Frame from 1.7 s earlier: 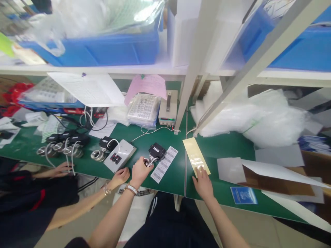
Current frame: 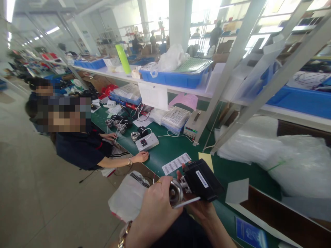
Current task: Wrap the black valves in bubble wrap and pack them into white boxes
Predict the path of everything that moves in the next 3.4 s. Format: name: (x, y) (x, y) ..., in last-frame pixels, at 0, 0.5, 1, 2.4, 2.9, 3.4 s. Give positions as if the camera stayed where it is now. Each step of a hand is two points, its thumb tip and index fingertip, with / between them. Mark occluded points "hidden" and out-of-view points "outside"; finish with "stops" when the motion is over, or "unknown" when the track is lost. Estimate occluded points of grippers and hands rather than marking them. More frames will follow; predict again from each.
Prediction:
black and steel valve with white cable: (192, 185) (191, 184) (186, 177) (205, 186) (207, 185) (209, 184)
left hand: (174, 201)/(174, 185) (171, 197)/(173, 182) (181, 194)/(176, 179) (177, 178)/(186, 161) unknown
right hand: (207, 198)/(189, 170) (204, 196)/(187, 166) (186, 194)/(189, 172) (219, 194)/(192, 187) unknown

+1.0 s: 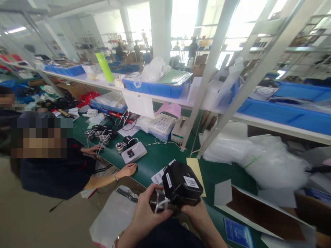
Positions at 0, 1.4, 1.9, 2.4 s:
black and steel valve with white cable: (177, 189) (196, 195) (198, 194) (201, 193)
left hand: (171, 211)/(166, 194) (167, 196)/(175, 173) unknown
right hand: (177, 210)/(178, 184) (208, 205)/(183, 200) unknown

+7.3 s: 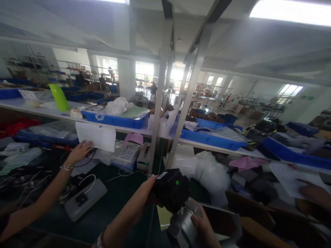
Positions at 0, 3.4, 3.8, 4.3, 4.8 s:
black and steel valve with white cable: (177, 204) (139, 225) (134, 221) outside outside
left hand: (158, 179)/(166, 174) (130, 218)/(131, 200) (122, 217)/(120, 201) outside outside

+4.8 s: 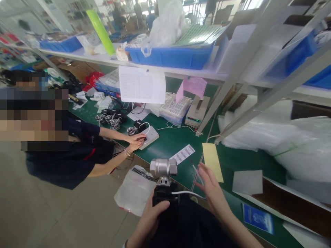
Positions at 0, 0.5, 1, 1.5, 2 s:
black and steel valve with white cable: (165, 187) (164, 180) (167, 180) stops
left hand: (167, 201)/(165, 185) (171, 192)/(158, 175) (175, 192)/(161, 175) stops
right hand: (197, 168)/(196, 163) (170, 178)/(168, 172) (175, 179)/(172, 173) stops

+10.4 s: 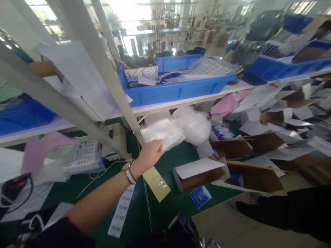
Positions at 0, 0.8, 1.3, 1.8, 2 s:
black and steel valve with white cable: hidden (193, 221) (180, 210) (180, 214) (177, 218)
bubble wrap bag: (163, 135) (150, 197) (151, 194) (151, 201) (150, 204)
left hand: (159, 151)/(160, 154) (165, 216)/(168, 219) (163, 202)/(163, 204) (172, 213)/(175, 220) (173, 212)/(176, 217)

